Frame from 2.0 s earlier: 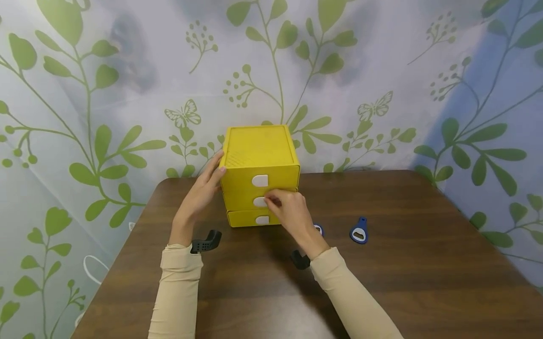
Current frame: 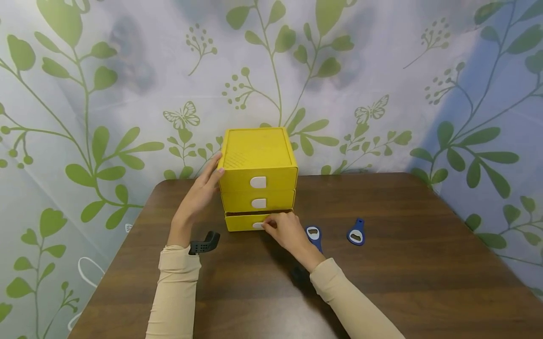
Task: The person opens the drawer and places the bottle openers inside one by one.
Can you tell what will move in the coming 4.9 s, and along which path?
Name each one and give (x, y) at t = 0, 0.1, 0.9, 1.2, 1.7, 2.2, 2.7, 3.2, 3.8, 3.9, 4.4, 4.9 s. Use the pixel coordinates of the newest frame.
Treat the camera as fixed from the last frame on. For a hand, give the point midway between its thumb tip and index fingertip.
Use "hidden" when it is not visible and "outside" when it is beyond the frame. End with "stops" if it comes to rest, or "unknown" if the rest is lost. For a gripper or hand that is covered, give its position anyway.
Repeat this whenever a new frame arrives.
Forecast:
yellow bottom drawer with white tab: (257, 223) (257, 224) (259, 231) (259, 235) (260, 243) (259, 249) (259, 253) (261, 254) stops
right hand: (266, 226) (266, 227) (268, 242) (268, 250) (270, 265) (269, 277) (270, 287) (277, 290) (275, 288) (274, 283) (301, 227) (311, 219)

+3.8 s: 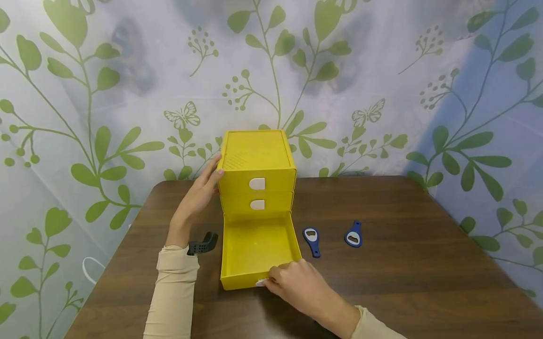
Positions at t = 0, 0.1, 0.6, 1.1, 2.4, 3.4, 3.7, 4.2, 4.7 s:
blue bottle opener: (312, 240) (312, 240) (312, 240) (312, 240) (312, 239) (313, 235) (311, 229) (292, 231) (275, 238)
right hand: (272, 285) (270, 281) (298, 226) (308, 218) (312, 235) (312, 232) (309, 225) (289, 226) (273, 234)

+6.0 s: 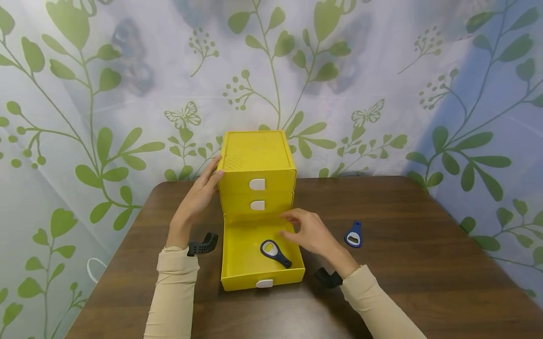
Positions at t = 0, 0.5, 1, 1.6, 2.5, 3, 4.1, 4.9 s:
blue bottle opener: (354, 236) (354, 236) (354, 236) (354, 236) (352, 235) (353, 236) (350, 231) (315, 225)
right hand: (284, 227) (302, 217) (319, 212) (345, 207) (357, 218) (358, 222) (342, 213) (309, 208)

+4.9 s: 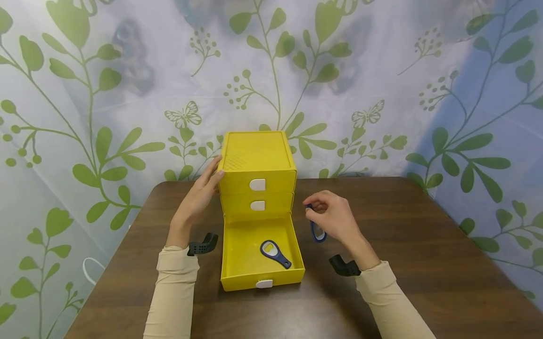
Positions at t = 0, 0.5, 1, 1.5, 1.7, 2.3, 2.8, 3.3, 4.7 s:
yellow bottom drawer with white tab: (260, 254) (260, 254) (260, 254) (260, 254) (260, 254) (260, 254) (260, 253) (260, 253) (257, 234)
blue bottle opener: (316, 225) (287, 237) (272, 245) (260, 253) stops
right hand: (309, 209) (279, 221) (266, 231) (264, 231) (264, 232) (270, 245) (271, 280) (271, 283) (263, 242)

